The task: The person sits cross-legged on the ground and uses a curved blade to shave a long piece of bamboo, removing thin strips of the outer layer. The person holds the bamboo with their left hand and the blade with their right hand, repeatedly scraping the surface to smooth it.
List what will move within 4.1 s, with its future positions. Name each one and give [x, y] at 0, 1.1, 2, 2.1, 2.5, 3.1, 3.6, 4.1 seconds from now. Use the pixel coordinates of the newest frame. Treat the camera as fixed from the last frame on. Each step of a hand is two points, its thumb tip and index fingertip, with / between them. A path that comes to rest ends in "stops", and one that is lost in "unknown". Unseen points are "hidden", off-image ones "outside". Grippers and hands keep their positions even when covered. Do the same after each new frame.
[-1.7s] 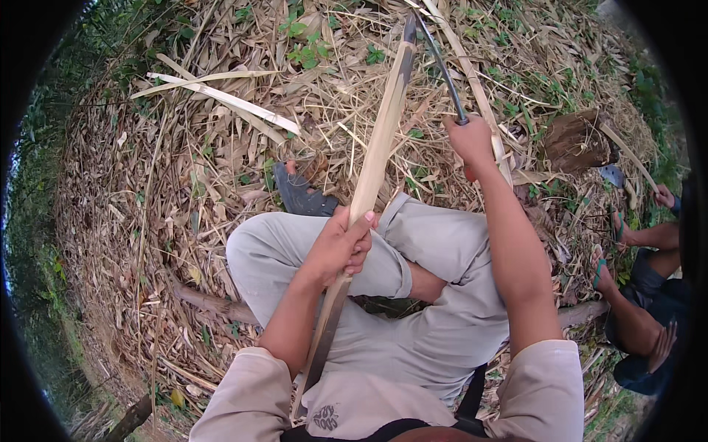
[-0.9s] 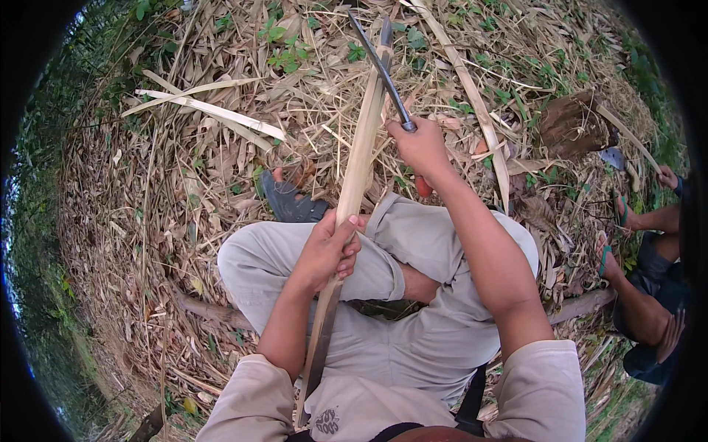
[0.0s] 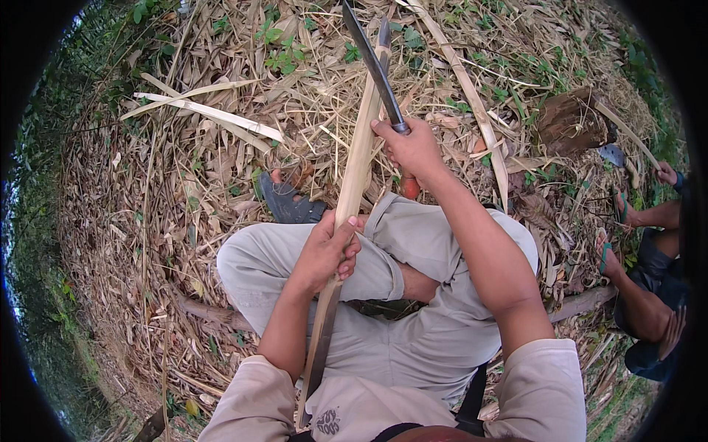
long pointed bamboo slat: [348, 206] [333, 212] [329, 215] [326, 218] [326, 222] [334, 224] [338, 226] [331, 239]
machete with orange handle: [386, 92] [336, 116] [334, 162] [343, 139] [436, 59] [329, 168] [360, 95] [360, 107]
left hand: [354, 217]/[361, 225] [339, 151]/[353, 159] [352, 180]/[354, 180] [343, 183]/[348, 185] [336, 166]/[348, 172] [345, 183]/[352, 197] [347, 184]/[355, 199] [347, 201]/[352, 217]
right hand: [374, 126]/[381, 139] [353, 147]/[372, 159] [356, 173]/[392, 154] [376, 139]/[411, 137] [447, 84]/[452, 124] [352, 178]/[388, 162] [381, 122]/[406, 138] [390, 118]/[417, 125]

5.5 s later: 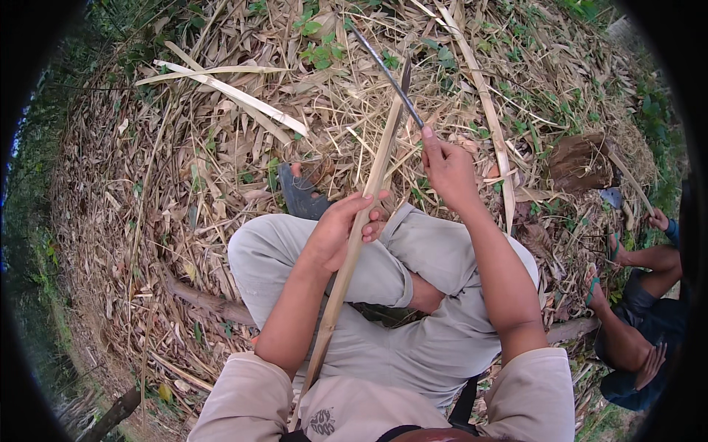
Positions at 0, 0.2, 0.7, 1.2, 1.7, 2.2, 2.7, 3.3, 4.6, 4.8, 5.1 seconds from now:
long pointed bamboo slat: [356, 238] [353, 236] [351, 238] [350, 248] [349, 244] [350, 247] [358, 254] [351, 242] [359, 255] [356, 253] [351, 252]
machete with orange handle: [407, 102] [346, 156] [337, 203] [348, 181] [486, 84] [347, 199] [467, 94] [382, 141] [374, 176] [416, 117] [413, 122]
left hand: [367, 194]/[383, 194] [353, 191]/[377, 194] [347, 196]/[358, 198] [351, 196]/[359, 201] [344, 212]/[356, 220] [362, 202]/[372, 212] [371, 207]/[383, 212] [378, 167]/[388, 166] [405, 184]/[393, 200] [392, 196]/[388, 218] [381, 186]/[388, 204]
right hand: [421, 132]/[424, 165] [377, 177]/[396, 193] [360, 214]/[392, 200] [368, 197]/[399, 189] [482, 101]/[480, 134] [368, 206]/[401, 196] [469, 113]/[462, 148] [419, 166]/[417, 154] [410, 169]/[416, 169] [449, 148]/[453, 148] [428, 152]/[434, 157]

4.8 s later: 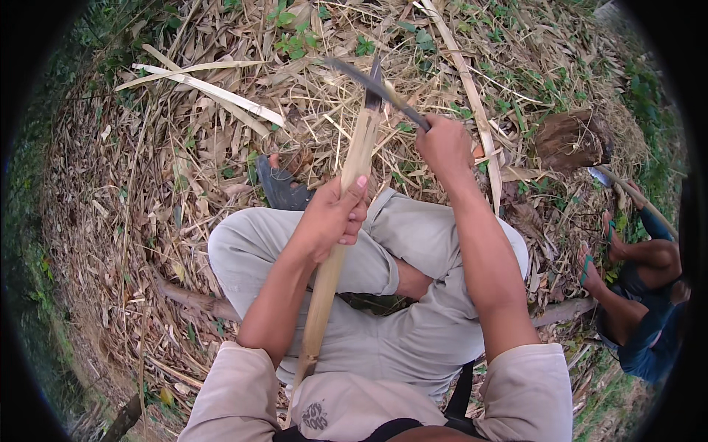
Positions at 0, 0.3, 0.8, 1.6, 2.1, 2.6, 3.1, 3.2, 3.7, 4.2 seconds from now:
long pointed bamboo slat: [337, 241] [332, 240] [336, 246] [335, 249] [338, 255] [338, 261] [337, 257] [339, 246] [348, 250] [343, 255]
machete with orange handle: [396, 101] [392, 105] [357, 154] [343, 168] [372, 115] [365, 148] [413, 94] [377, 114] [371, 128] [360, 144]
left hand: [371, 181]/[369, 204] [359, 171]/[368, 190] [368, 172]/[369, 188] [359, 171]/[368, 187] [362, 179]/[370, 197] [366, 187]/[371, 206] [363, 186]/[370, 189] [371, 176]/[375, 181] [380, 153]/[393, 167] [384, 163]/[387, 183]
right hand: [432, 130]/[436, 130] [409, 135]/[416, 139] [391, 154]/[394, 152] [389, 165]/[393, 163] [399, 145]/[404, 145] [408, 146]/[412, 143] [423, 138]/[434, 144] [409, 142]/[418, 145] [414, 139]/[421, 138] [409, 151]/[416, 148]

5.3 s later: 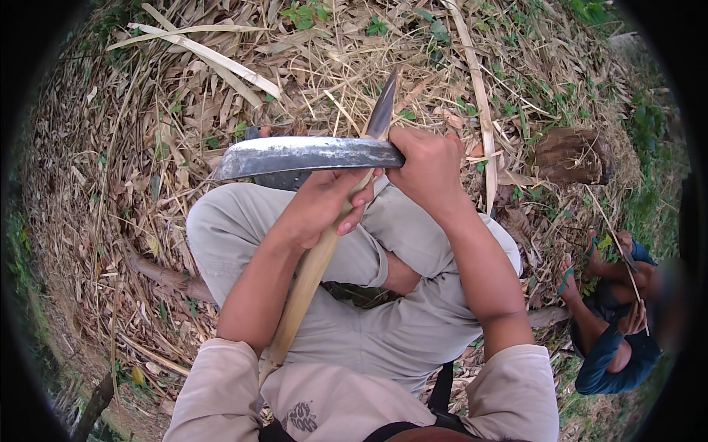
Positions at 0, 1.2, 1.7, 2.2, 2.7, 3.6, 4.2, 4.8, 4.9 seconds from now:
long pointed bamboo slat: [320, 252] [315, 262] [323, 267] [317, 260] [318, 261] [324, 261] [324, 265] [317, 268] [316, 268]
machete with orange handle: [337, 154] [339, 139] [390, 82] [328, 158] [329, 153] [330, 149] [349, 139] [337, 146] [336, 150]
left hand: [369, 161]/[379, 178] [361, 161]/[364, 181] [367, 167]/[371, 188] [359, 164]/[368, 177] [357, 159]/[371, 178] [360, 160]/[367, 182] [369, 161]/[371, 183] [359, 169]/[361, 192] [360, 171]/[360, 193]
right hand: [380, 161]/[398, 151] [388, 152]/[393, 148] [410, 122]/[415, 121] [373, 162]/[383, 156] [374, 161]/[385, 154] [377, 161]/[384, 154] [390, 143]/[394, 139] [388, 153]/[390, 151] [386, 154]/[389, 152]

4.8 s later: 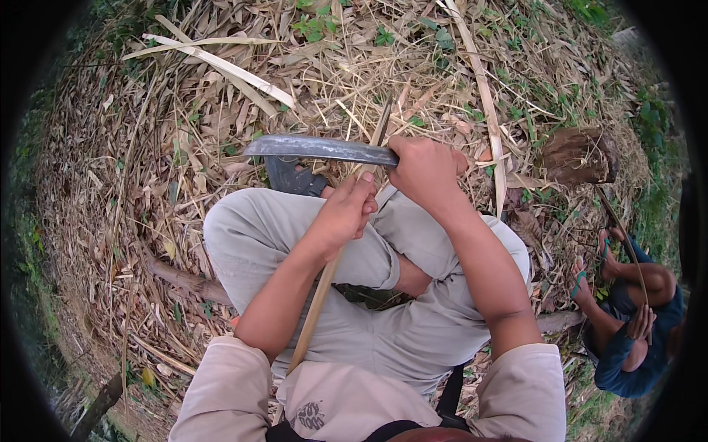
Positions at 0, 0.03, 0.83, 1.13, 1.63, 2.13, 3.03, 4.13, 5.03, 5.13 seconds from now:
long pointed bamboo slat: [330, 269] [329, 268] [335, 272] [323, 268] [326, 210] [329, 226] [334, 239] [344, 257] [339, 254] [342, 251]
machete with orange handle: [348, 151] [348, 155] [449, 104] [420, 132] [427, 131] [449, 90] [361, 129] [397, 93] [404, 90] [386, 99]
left hand: [370, 172]/[372, 195] [370, 174]/[371, 196] [369, 196]/[378, 219] [350, 181]/[367, 206] [354, 97]/[380, 120] [364, 119]/[384, 132] [361, 146]/[371, 155] [378, 157]/[384, 175] [371, 157]/[380, 175] [370, 156]/[380, 173]
right hand: [397, 157]/[399, 155] [396, 158]/[398, 156] [449, 138]/[454, 142] [421, 165]/[432, 165] [447, 157]/[457, 138] [449, 133]/[454, 133] [403, 156]/[412, 140] [426, 128]/[438, 132] [433, 123]/[446, 130] [425, 127]/[439, 132]

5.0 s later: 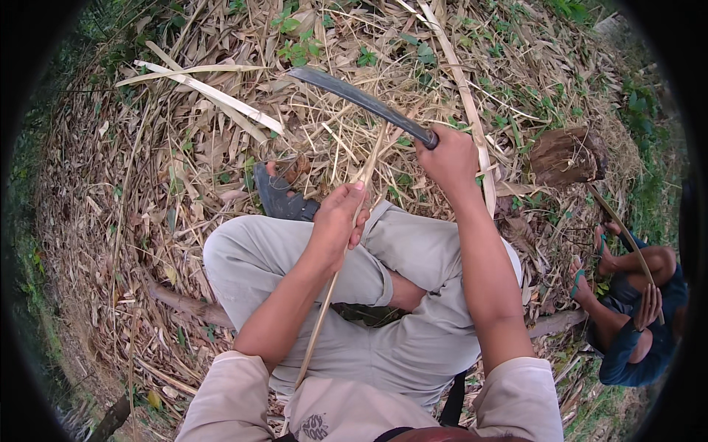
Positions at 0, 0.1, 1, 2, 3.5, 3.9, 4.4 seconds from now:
long pointed bamboo slat: [333, 276] [335, 274] [334, 274] [326, 274] [324, 282] [314, 281] [320, 281]
machete with orange handle: [387, 113] [371, 124] [390, 114] [337, 178] [351, 173] [445, 96] [324, 190]
left hand: [358, 182]/[368, 198] [357, 181]/[368, 197] [357, 184]/[369, 211] [350, 183]/[367, 197] [361, 188]/[361, 198] [348, 187]/[357, 201] [346, 197]/[360, 210]
right hand: [417, 144]/[430, 149] [409, 148]/[424, 152] [418, 146]/[431, 154] [388, 187]/[398, 179] [399, 167]/[409, 166] [443, 142]/[454, 155] [378, 195]/[389, 192]

